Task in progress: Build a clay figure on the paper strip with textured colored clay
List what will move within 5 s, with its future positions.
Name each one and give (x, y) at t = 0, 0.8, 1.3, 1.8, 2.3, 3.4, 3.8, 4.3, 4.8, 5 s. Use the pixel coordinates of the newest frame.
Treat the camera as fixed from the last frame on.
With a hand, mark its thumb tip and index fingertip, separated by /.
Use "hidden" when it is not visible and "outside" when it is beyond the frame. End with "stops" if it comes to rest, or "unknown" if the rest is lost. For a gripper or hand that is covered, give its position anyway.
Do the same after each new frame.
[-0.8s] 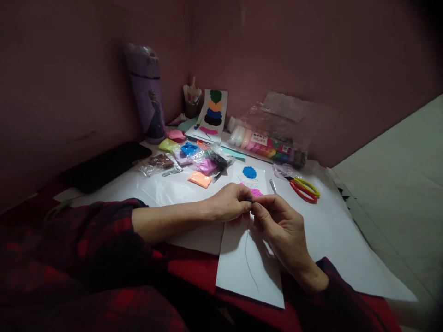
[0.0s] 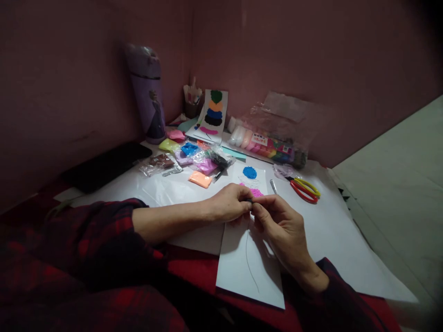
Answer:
left hand: (251, 207)/(253, 207) (251, 208)/(252, 208) (250, 207)/(252, 208) (249, 207)/(252, 209) (250, 207)/(251, 208) (248, 208)/(252, 210) (251, 207)/(253, 209) (255, 206)/(258, 210) (259, 210)/(265, 209) (261, 209)/(261, 209)

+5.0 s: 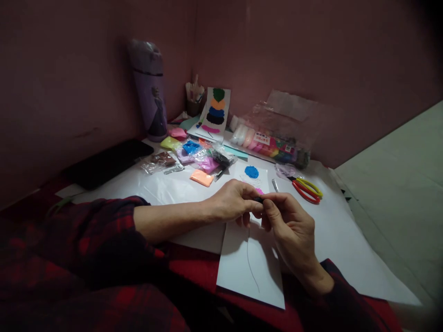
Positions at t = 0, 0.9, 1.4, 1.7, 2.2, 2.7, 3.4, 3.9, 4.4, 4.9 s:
left hand: (264, 208)/(264, 208) (267, 208)/(257, 208) (266, 206)/(257, 207) (263, 208)/(256, 207) (260, 209)/(254, 208) (260, 209)/(253, 209) (259, 210)/(253, 210) (263, 204)/(259, 205) (260, 197)/(264, 195) (262, 195)/(264, 194)

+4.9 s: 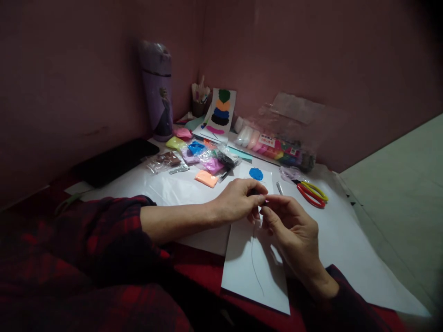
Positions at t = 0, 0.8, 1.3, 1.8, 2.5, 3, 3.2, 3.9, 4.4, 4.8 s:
black clay lump: (265, 203) (265, 205) (269, 204) (266, 201) (272, 195) (272, 197) (272, 199) (269, 195) (271, 200) (266, 202)
left hand: (268, 198)/(270, 197) (282, 196)/(267, 192) (275, 197)/(269, 195) (279, 195)/(267, 203) (274, 188)/(268, 192) (281, 193)/(274, 197) (282, 196)/(274, 196) (272, 189)/(262, 191) (280, 199)/(270, 200) (280, 194)/(266, 204)
right hand: (263, 208)/(264, 199) (265, 205)/(264, 202) (269, 203)/(268, 198) (268, 205)/(267, 199) (279, 195)/(279, 196) (273, 199)/(270, 191) (276, 197)/(271, 196) (276, 194)/(278, 200) (271, 201)/(273, 199) (268, 202)/(269, 203)

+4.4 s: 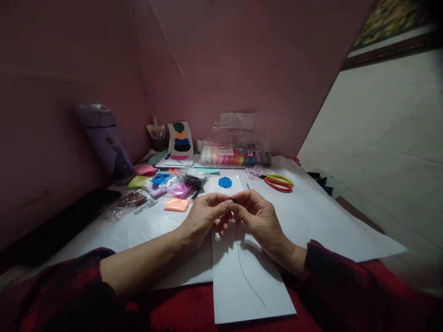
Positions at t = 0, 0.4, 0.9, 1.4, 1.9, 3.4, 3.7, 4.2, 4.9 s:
left hand: (236, 199)/(234, 203) (234, 195)/(230, 209) (240, 203)/(233, 206) (231, 196)/(226, 198) (237, 200)/(235, 199) (241, 204)/(236, 203) (240, 208)/(233, 210) (237, 203)/(231, 210) (236, 201)/(235, 200)
right hand: (230, 204)/(234, 202) (230, 206)/(232, 207) (233, 205)/(238, 207) (242, 197)/(246, 197) (236, 198)/(235, 201) (237, 196)/(239, 204) (231, 205)/(231, 203) (234, 201)/(235, 204) (240, 196)/(236, 202)

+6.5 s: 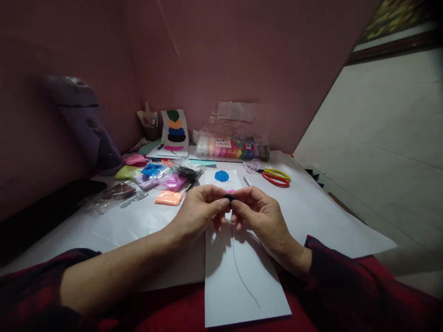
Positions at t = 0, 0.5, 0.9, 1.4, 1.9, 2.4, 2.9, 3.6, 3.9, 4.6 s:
black clay lump: (229, 198) (228, 194) (226, 194) (235, 195) (235, 198) (235, 200) (245, 193) (243, 198) (247, 198) (264, 188)
left hand: (237, 198)/(230, 198) (231, 190)/(225, 194) (228, 189)/(224, 193) (232, 197)/(231, 194) (233, 194)/(229, 201) (231, 196)/(231, 204) (235, 199)/(234, 203) (242, 198)/(234, 211) (242, 200)/(235, 213) (242, 210)/(241, 209)
right hand: (230, 200)/(232, 197) (234, 199)/(236, 191) (239, 200)/(238, 194) (242, 190)/(241, 194) (240, 192)/(240, 197) (241, 193)/(242, 200) (250, 187)/(250, 193) (250, 191)/(248, 198) (255, 191)/(254, 197) (265, 185)/(263, 188)

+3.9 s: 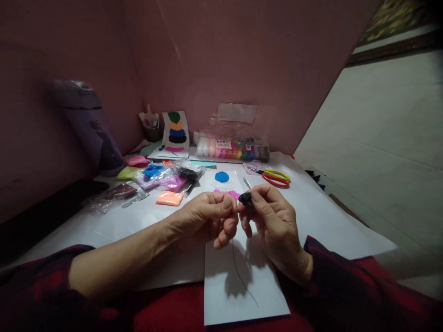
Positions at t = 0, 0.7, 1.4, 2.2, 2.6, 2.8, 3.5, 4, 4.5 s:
black clay lump: (246, 198) (263, 188) (261, 189) (257, 190) (261, 189) (261, 189) (262, 188) (252, 193) (243, 199)
left hand: (241, 200)/(234, 212) (241, 210)/(240, 209) (244, 211)/(240, 209) (243, 212)/(238, 213) (242, 212)/(240, 210) (244, 212)/(241, 209) (243, 208)/(241, 210) (241, 201)/(235, 201) (241, 202)/(237, 201)
right hand: (254, 191)/(253, 197) (264, 186)/(262, 189) (261, 186)/(258, 187) (257, 187)/(254, 190) (260, 187)/(257, 188) (260, 187)/(258, 188) (264, 185)/(261, 186) (260, 185)/(258, 191) (249, 190)/(249, 197)

